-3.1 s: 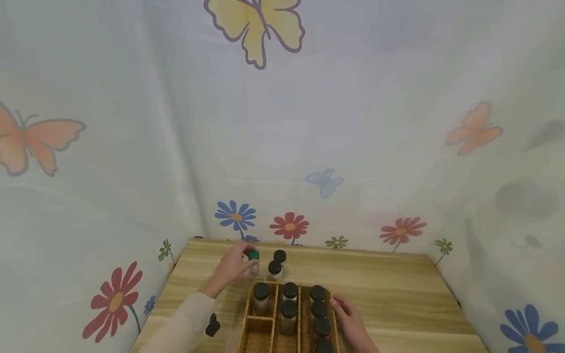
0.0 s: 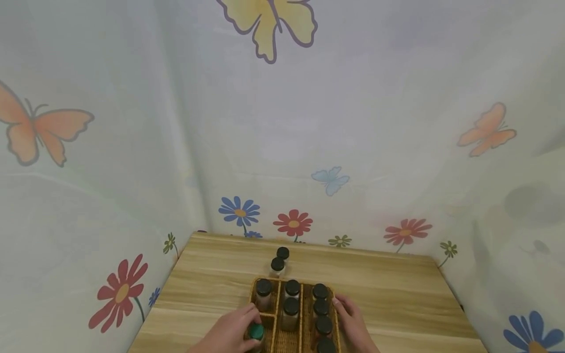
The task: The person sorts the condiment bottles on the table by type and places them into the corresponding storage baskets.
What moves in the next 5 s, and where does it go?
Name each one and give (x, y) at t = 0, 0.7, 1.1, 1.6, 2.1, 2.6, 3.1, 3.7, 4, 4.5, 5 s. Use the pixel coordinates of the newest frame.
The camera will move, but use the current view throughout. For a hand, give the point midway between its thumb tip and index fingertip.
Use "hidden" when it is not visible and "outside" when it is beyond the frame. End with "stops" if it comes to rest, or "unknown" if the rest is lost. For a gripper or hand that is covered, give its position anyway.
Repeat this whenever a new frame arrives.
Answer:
black-capped bottle of white seasoning: (277, 269) (277, 269) (277, 269) (277, 269) (277, 269) (278, 268) (278, 270) (278, 264) (275, 253) (286, 270) (291, 317)
left hand: (256, 331) (257, 330) (262, 327) (271, 278) (278, 261) (276, 261) (277, 266) (277, 257) (274, 243) (286, 257) (293, 302)

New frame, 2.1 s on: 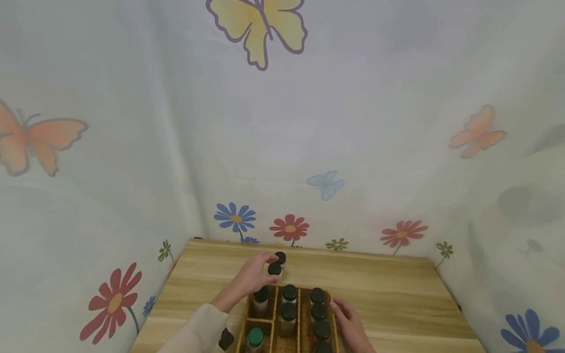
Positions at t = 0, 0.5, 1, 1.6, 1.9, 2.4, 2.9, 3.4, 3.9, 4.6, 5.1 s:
black-capped bottle of white seasoning: (275, 273) (275, 273) (275, 275) (275, 269) (271, 258) (282, 275) (288, 322) (286, 334) stops
left hand: (275, 265) (273, 266) (274, 270) (274, 262) (270, 247) (282, 262) (289, 307) (288, 323) stops

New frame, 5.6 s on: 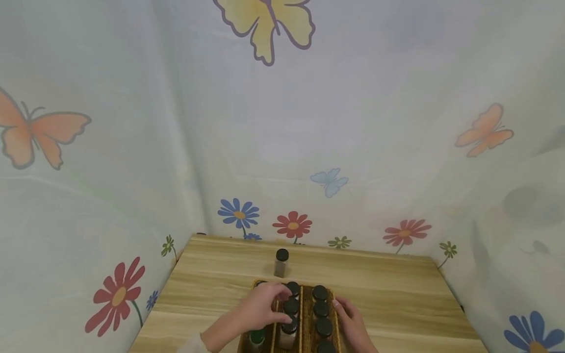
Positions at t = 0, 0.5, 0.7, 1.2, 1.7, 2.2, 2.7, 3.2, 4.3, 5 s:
black-capped bottle of grayish seasoning: (282, 262) (282, 262) (282, 262) (281, 261) (281, 261) (280, 264) (280, 267) (278, 258) (287, 301) (292, 338)
left hand: (287, 303) (287, 259) (285, 255) (283, 253) (282, 255) (281, 257) (279, 259) (277, 249) (290, 289) (293, 334)

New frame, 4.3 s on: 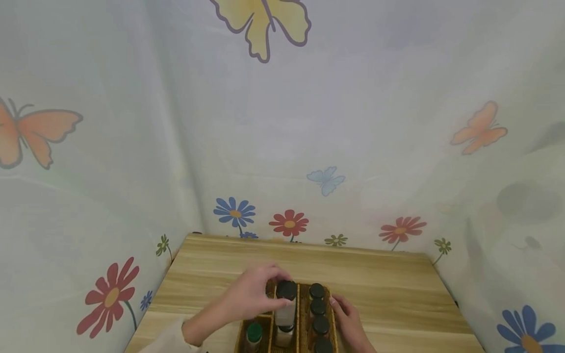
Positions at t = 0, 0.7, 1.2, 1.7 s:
black-capped bottle of grayish seasoning: (285, 303) (290, 339) (288, 342) hidden
left hand: (288, 290) (292, 335) (288, 339) unknown

